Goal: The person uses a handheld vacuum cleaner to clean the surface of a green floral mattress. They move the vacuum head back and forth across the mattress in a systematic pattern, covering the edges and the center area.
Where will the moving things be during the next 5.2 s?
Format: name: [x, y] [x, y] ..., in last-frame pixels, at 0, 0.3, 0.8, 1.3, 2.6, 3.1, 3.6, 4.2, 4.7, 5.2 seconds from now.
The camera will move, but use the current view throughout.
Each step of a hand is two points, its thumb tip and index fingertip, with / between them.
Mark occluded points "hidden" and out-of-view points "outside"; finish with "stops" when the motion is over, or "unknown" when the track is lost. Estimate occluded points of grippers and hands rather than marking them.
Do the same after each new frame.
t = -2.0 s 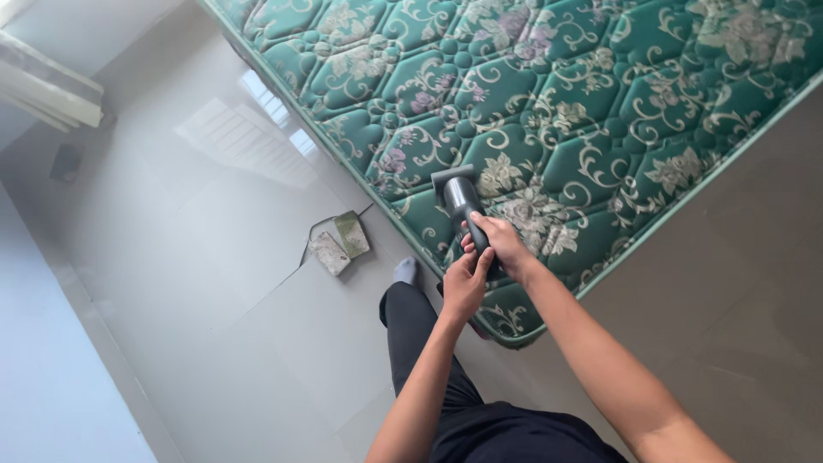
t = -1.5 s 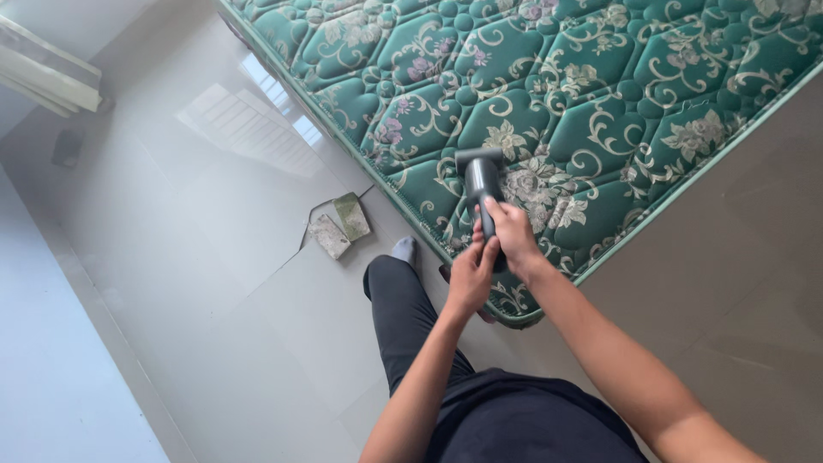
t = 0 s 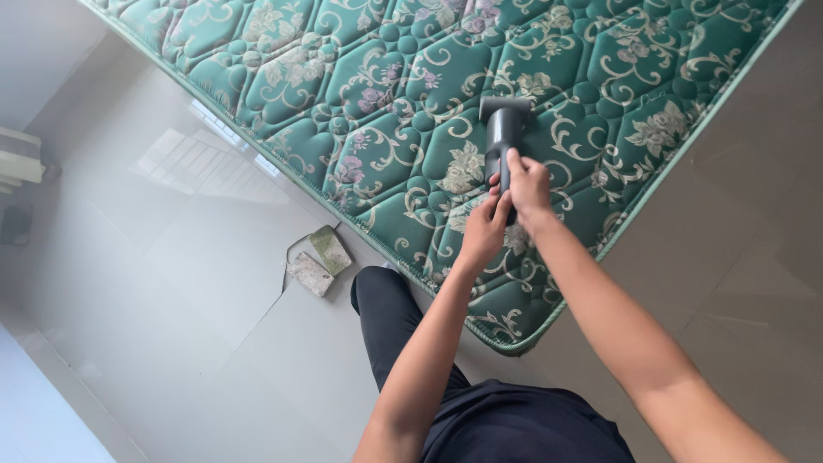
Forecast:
dark gray handheld vacuum cleaner: [503, 145] [457, 124] [373, 96] [391, 124] [375, 28] [437, 181] [483, 199] [593, 76] [616, 89] [569, 171]
left hand: [509, 194]/[511, 204] [468, 176]/[468, 186] [360, 139]/[370, 153] [383, 188]/[387, 193] [359, 88]/[359, 93] [403, 240]/[395, 239] [441, 252]/[432, 249] [551, 138]/[549, 137] [592, 135]/[581, 132] [552, 220]/[542, 223]
right hand: [513, 148]/[500, 167] [470, 134]/[458, 151] [372, 107]/[365, 124] [392, 150]/[383, 167] [371, 43]/[364, 68] [436, 193]/[422, 208] [478, 210]/[459, 224] [588, 99]/[558, 114] [609, 114]/[580, 132] [569, 187]/[548, 193]

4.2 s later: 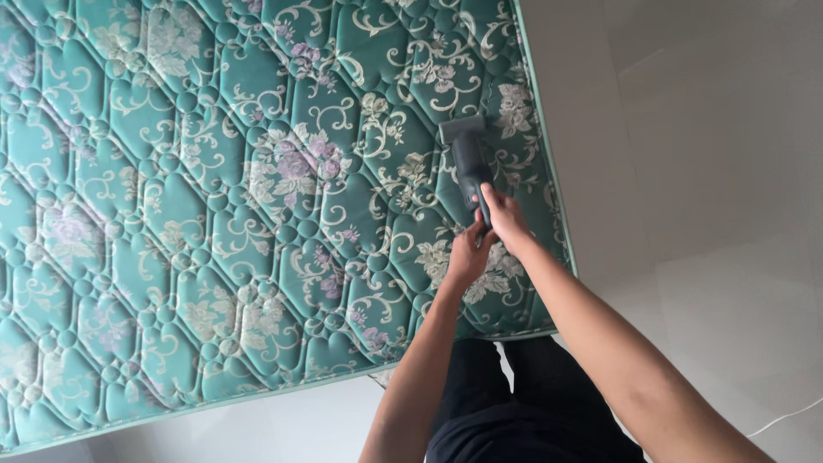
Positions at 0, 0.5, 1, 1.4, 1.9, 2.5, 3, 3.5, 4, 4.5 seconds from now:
dark gray handheld vacuum cleaner: [471, 166] [497, 168] [527, 244] [524, 322] [546, 370] [570, 308] [560, 193] [554, 205] [532, 320] [528, 334]
left hand: [495, 233]/[489, 227] [520, 218]/[504, 208] [555, 290]/[546, 286] [554, 377]/[544, 368] [571, 422]/[564, 409] [591, 362]/[581, 358] [601, 239]/[590, 240] [596, 251]/[582, 254] [575, 362]/[567, 365] [561, 380]/[551, 369]
right hand: [486, 186]/[474, 202] [510, 187]/[501, 204] [533, 246]/[523, 255] [527, 319]/[522, 328] [556, 379]/[549, 388] [577, 309]/[569, 320] [573, 201]/[567, 214] [565, 213]/[558, 226] [538, 322]/[538, 329] [533, 337]/[533, 351]

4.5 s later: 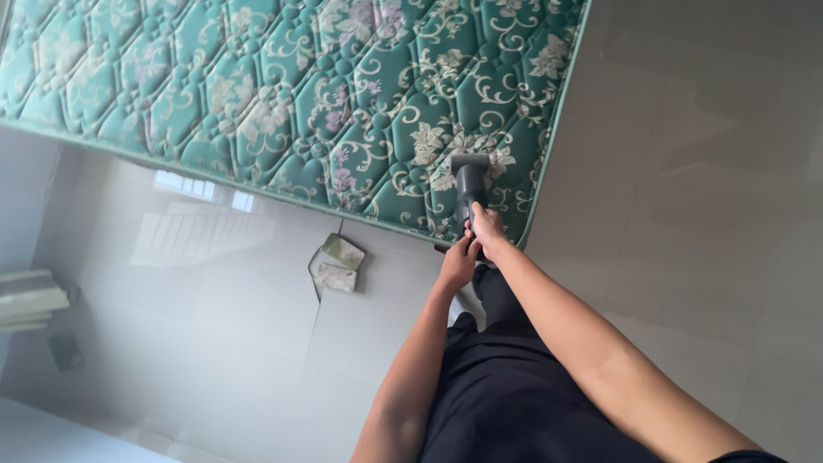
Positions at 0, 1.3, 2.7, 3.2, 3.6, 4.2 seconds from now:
dark gray handheld vacuum cleaner: [472, 193] [498, 23] [416, 224] [417, 162] [423, 75] [374, 73]
left hand: [478, 239]/[475, 238] [484, 64]/[482, 69] [425, 272]/[418, 283] [416, 209]/[413, 215] [412, 123]/[411, 130] [380, 112]/[378, 126]
right hand: [475, 203]/[469, 217] [499, 37]/[489, 53] [427, 230]/[418, 242] [419, 179]/[415, 189] [420, 94]/[420, 104] [385, 86]/[380, 96]

